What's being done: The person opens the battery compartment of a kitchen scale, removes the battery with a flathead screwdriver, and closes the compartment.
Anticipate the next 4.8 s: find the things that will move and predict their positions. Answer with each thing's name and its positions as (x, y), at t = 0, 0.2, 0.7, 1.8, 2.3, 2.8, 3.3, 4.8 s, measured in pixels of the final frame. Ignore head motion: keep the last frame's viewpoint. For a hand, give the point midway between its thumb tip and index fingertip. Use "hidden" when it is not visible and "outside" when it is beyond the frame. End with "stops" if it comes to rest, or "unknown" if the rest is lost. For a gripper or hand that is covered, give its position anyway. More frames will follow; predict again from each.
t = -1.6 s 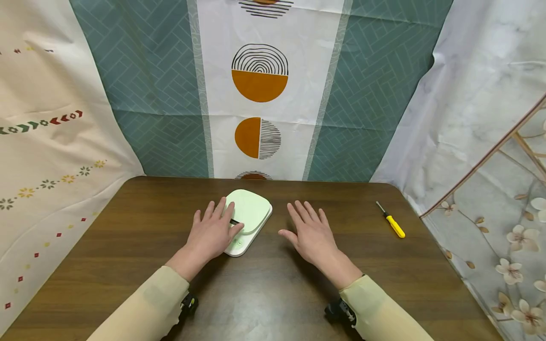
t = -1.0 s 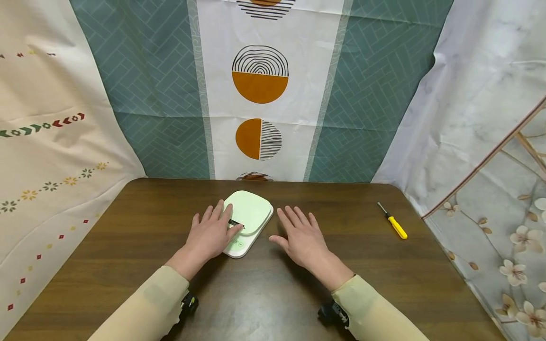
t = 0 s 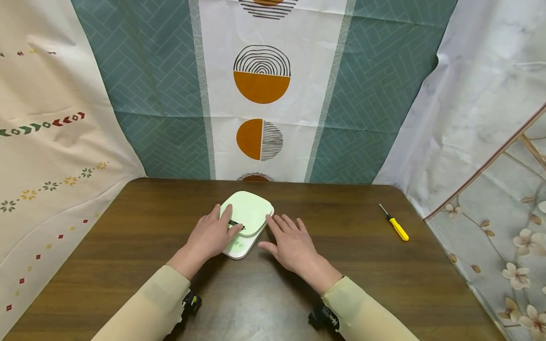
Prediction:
white kitchen scale: (246, 224) (246, 224) hidden (251, 226) (258, 228) (266, 228) (273, 229) (276, 230)

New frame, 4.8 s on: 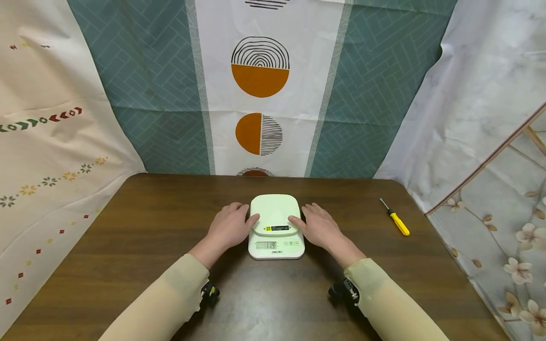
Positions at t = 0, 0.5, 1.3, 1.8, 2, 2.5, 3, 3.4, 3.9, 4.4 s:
white kitchen scale: (276, 225) (276, 225) (275, 225) (277, 221) (279, 217) (279, 209) (281, 203) (283, 195) (284, 189) (285, 189)
left hand: (249, 211) (251, 216) (254, 218) (258, 214) (260, 211) (257, 200) (256, 194) (258, 189) stops

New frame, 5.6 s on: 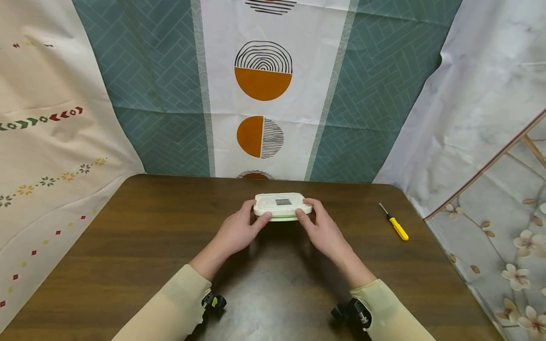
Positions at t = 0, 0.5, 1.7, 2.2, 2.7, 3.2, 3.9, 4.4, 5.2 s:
white kitchen scale: (282, 207) (280, 215) (276, 220) (276, 220) (278, 220) (280, 222) stops
small white battery cover: hidden (267, 213) (264, 222) (264, 222) (265, 222) (269, 226) (274, 228) (279, 230) (282, 232)
left hand: (260, 208) (261, 221) (257, 227) (256, 227) (258, 229) (261, 234) (265, 240) (270, 245) (267, 223)
right hand: (298, 206) (293, 218) (291, 229) unknown

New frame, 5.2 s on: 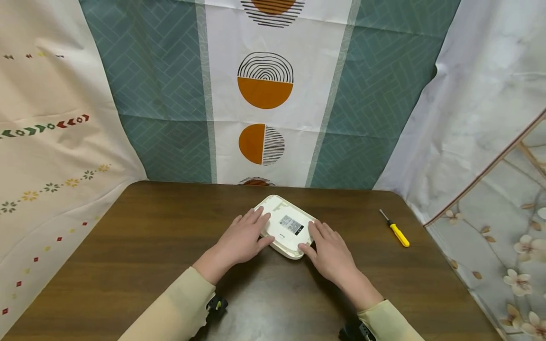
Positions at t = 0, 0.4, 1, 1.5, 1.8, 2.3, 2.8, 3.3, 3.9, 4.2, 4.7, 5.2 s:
left hand: (269, 228) (262, 220) (261, 226) (259, 234) (257, 238) (256, 240) (261, 232) stops
right hand: (303, 235) (297, 244) (298, 241) (299, 237) (299, 235) (299, 234) (298, 234) (296, 235) (297, 238) (292, 240) stops

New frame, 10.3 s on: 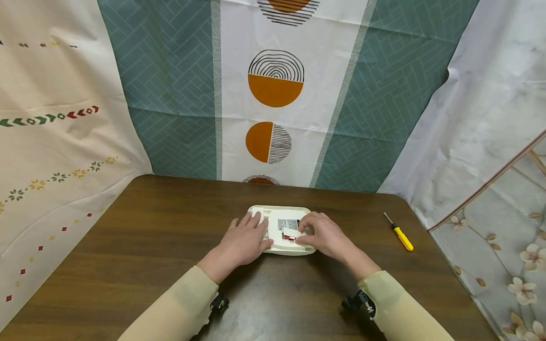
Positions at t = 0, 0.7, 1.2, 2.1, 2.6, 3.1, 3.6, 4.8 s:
small white battery cover: (292, 233) (313, 224) (334, 216) (340, 217) stops
right hand: (296, 239) (317, 228) (337, 221) (343, 222) (343, 222) (343, 220) (346, 216) (380, 224)

